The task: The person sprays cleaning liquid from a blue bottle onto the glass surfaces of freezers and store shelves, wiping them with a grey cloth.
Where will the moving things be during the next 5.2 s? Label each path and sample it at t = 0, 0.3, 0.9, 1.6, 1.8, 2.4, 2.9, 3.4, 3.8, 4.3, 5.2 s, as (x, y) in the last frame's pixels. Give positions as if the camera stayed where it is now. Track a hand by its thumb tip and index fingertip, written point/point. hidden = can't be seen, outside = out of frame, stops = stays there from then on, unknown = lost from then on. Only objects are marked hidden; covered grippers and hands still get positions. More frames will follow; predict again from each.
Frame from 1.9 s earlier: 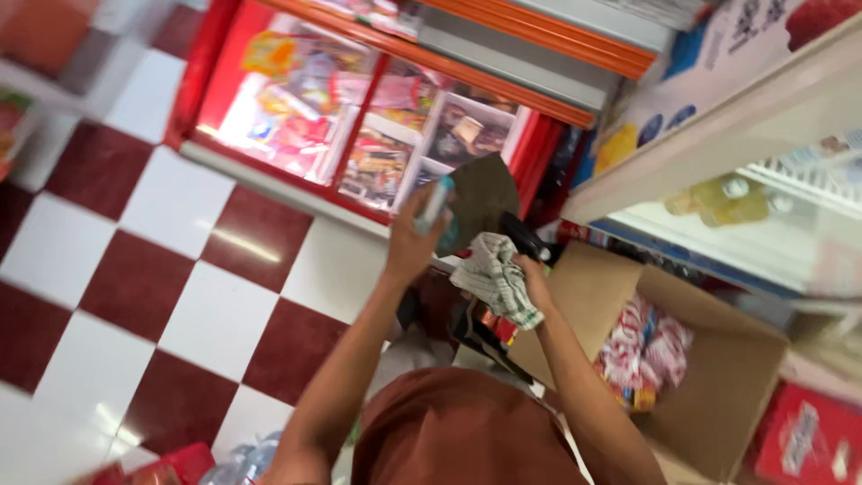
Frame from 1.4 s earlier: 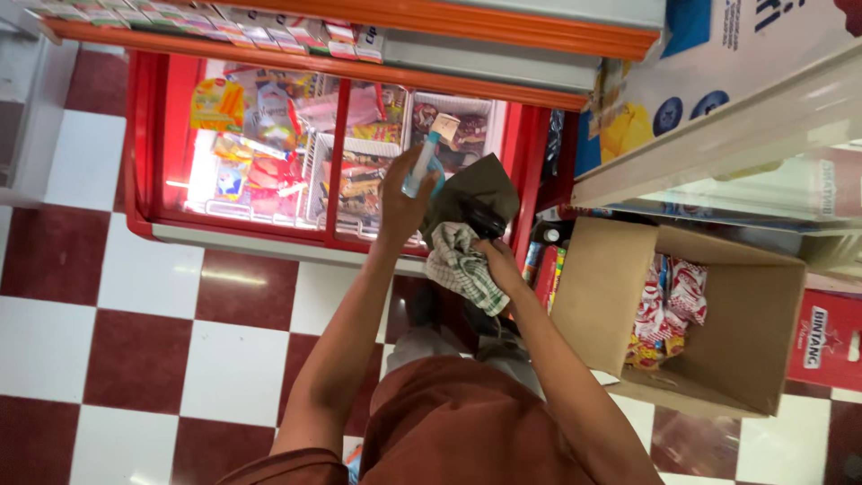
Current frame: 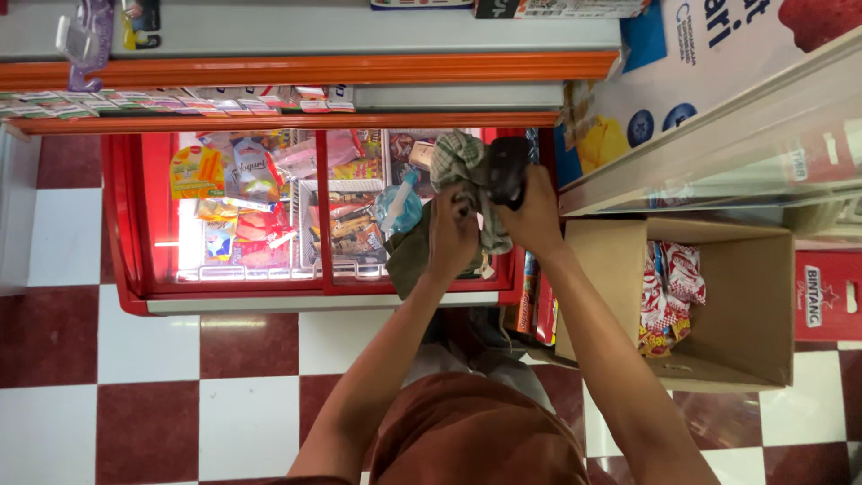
blue spray bottle: (399, 206) (399, 206) (399, 206) (338, 209) (321, 169) outside outside (63, 5) outside outside outside
olive-grey cloth: (418, 253) (444, 239) (433, 244) (455, 168) (479, 84) outside outside outside outside outside outside
green-and-white checkered cloth: (466, 172) (469, 168) (484, 185) stops
black handheld barcode scanner: (506, 171) (469, 170) (481, 187) stops
left hand: (472, 216)/(462, 185) (431, 259)/(425, 252) (406, 220)/(369, 185) (368, 179)/(382, 134) (370, 142)/(391, 36) outside outside outside outside outside outside
right hand: (496, 196)/(516, 166) (468, 202)/(483, 166) (428, 283)/(451, 239) (459, 188)/(472, 162) (448, 153)/(485, 73) outside outside outside outside outside outside

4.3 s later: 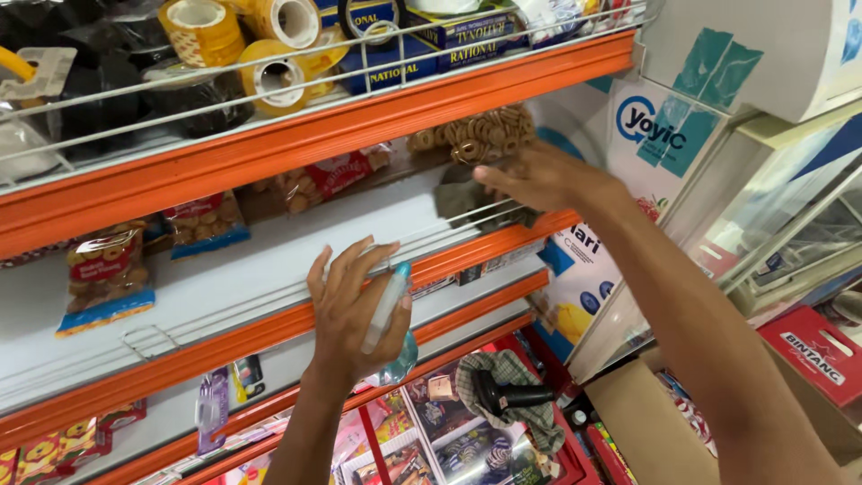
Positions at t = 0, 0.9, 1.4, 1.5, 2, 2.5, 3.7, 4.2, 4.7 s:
blue spray bottle: (393, 339) (261, 414) outside outside outside outside outside outside outside
olive-grey cloth: (474, 197) (340, 222) (227, 271) (219, 276) (91, 317) (44, 340) outside outside outside
red-and-blue Regal biscuit packet: (106, 276) (106, 276) (106, 276) (106, 276) (106, 276) (37, 278) (37, 275) outside (33, 282)
left hand: (403, 300)/(402, 284) (269, 365)/(268, 341) (100, 416)/(97, 395) (90, 423)/(88, 400) (9, 449)/(14, 426) outside outside outside outside
right hand: (476, 171)/(493, 189) (337, 241)/(351, 235) (211, 281)/(292, 289) (212, 287)/(285, 286) (102, 325)/(134, 312) (33, 342)/(93, 337) outside outside outside/(45, 309)

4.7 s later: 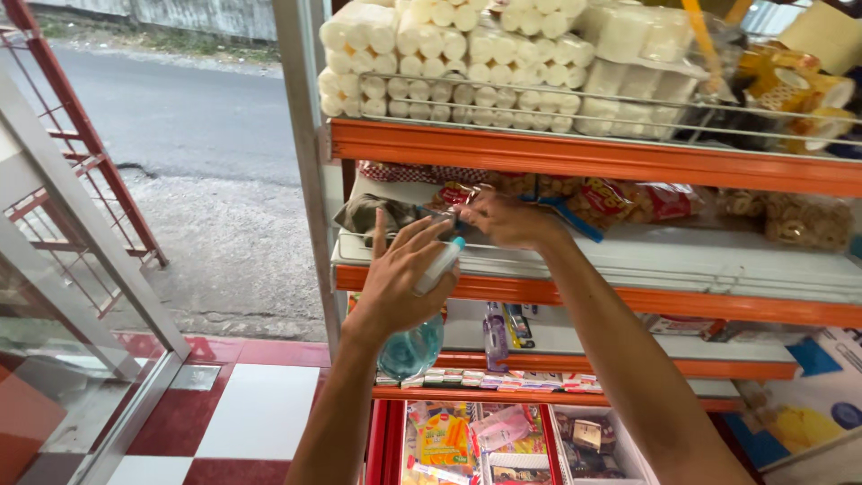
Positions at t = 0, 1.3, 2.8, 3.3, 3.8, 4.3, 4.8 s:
blue spray bottle: (415, 327) (505, 338) (389, 347) (384, 341) (429, 341) (507, 341) (434, 356)
olive-grey cloth: (377, 216) (377, 216) (386, 224) (368, 212) (461, 222) (612, 266) (567, 286)
red-and-blue Regal biscuit packet: (455, 201) (497, 220) stops
red-and-blue Regal biscuit packet: (595, 205) (599, 205) (557, 208) stops
left hand: (451, 277)/(450, 259) (545, 290)/(543, 268) (400, 289)/(395, 276) (396, 288)/(394, 274) (447, 296)/(444, 283) (531, 307)/(528, 289) (439, 320)/(439, 303)
right hand: (461, 215)/(464, 221) (589, 231)/(603, 262) (418, 234)/(407, 236) (393, 238)/(385, 227) (498, 207)/(490, 195) (656, 244)/(658, 243) (548, 313)/(565, 278)

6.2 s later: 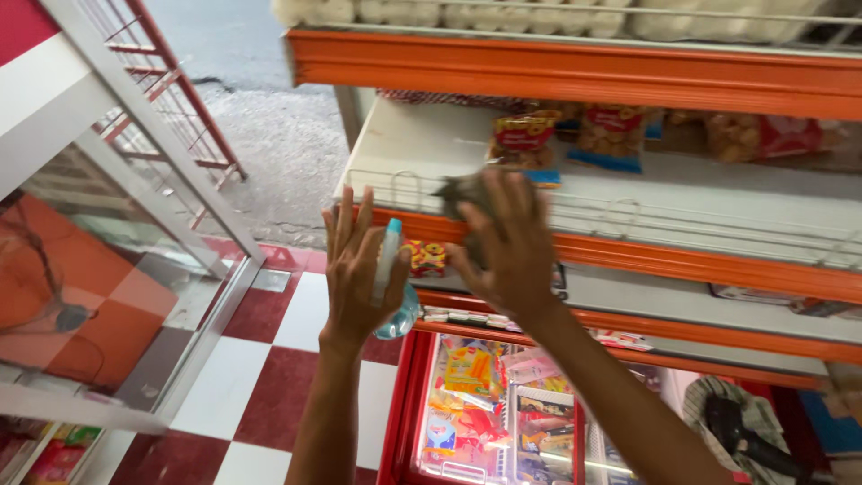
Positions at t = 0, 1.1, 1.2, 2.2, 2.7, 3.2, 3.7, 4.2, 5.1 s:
blue spray bottle: (395, 296) (675, 327) (696, 329) outside outside outside outside outside outside
olive-grey cloth: (474, 209) (799, 242) (771, 241) outside outside outside outside outside outside
left hand: (403, 244)/(391, 234) (700, 303)/(688, 283) (723, 308)/(712, 285) outside outside outside outside outside outside
right hand: (456, 244)/(474, 200) (767, 279)/(809, 247) (759, 279)/(793, 252) outside outside outside outside outside outside

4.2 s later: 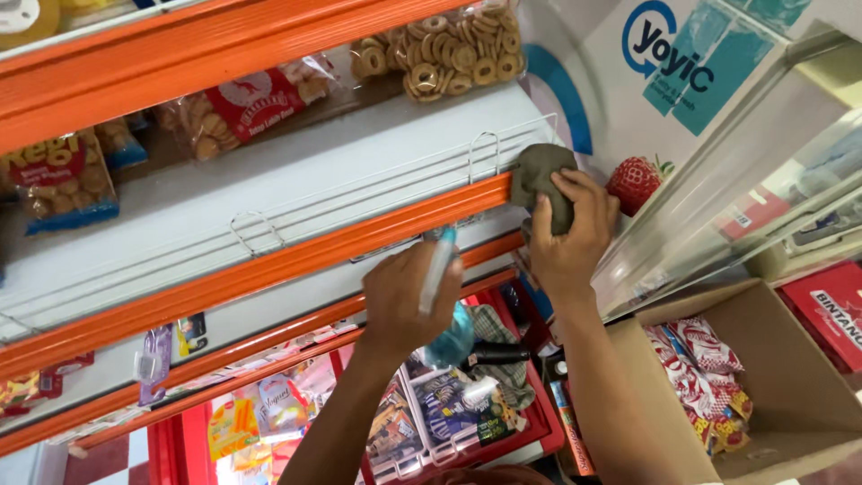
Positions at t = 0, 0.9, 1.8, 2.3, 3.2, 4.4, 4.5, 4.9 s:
blue spray bottle: (446, 317) (422, 307) (294, 372) (224, 404) (177, 439) outside stops
olive-grey cloth: (543, 182) (512, 194) (455, 227) (324, 269) (306, 279) outside outside outside
left hand: (459, 263)/(452, 254) (424, 267)/(419, 254) (299, 331)/(288, 312) (224, 358)/(216, 344) (176, 389)/(172, 373) outside outside outside
right hand: (549, 199)/(559, 183) (524, 216)/(511, 193) (457, 244)/(452, 218) (339, 301)/(318, 272) (315, 295)/(305, 271) outside outside outside

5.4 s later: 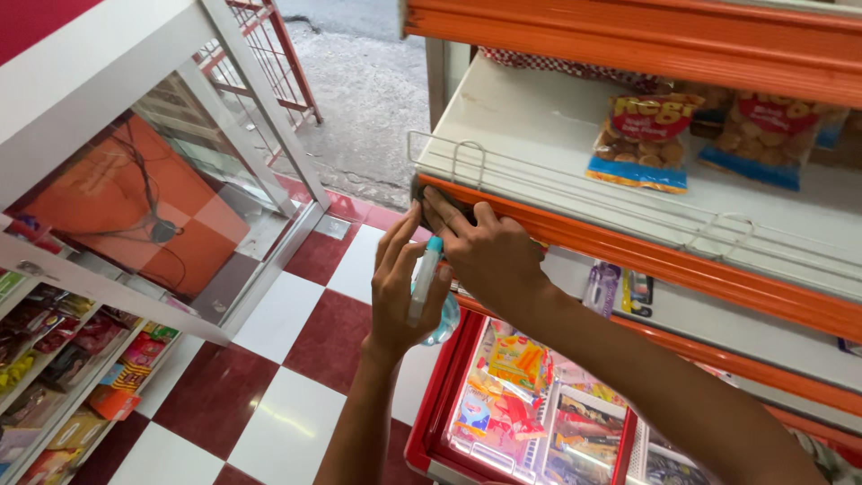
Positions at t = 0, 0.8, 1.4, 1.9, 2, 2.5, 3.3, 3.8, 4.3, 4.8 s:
blue spray bottle: (436, 303) (552, 346) (742, 413) outside outside outside outside (773, 449) (490, 342) (417, 304)
olive-grey cloth: (431, 199) (568, 244) (775, 315) outside outside outside outside (832, 334) (530, 234) (429, 203)
left hand: (445, 265)/(433, 243) (574, 305)/(567, 285) (777, 389)/(780, 321) outside outside outside outside (846, 424)/(848, 354) (530, 299)/(523, 241) (428, 257)/(422, 228)
right hand: (458, 243)/(432, 207) (578, 296)/(582, 267) (763, 368)/(763, 323) outside outside outside outside (816, 390)/(832, 346) (530, 288)/(534, 233) (438, 254)/(431, 203)

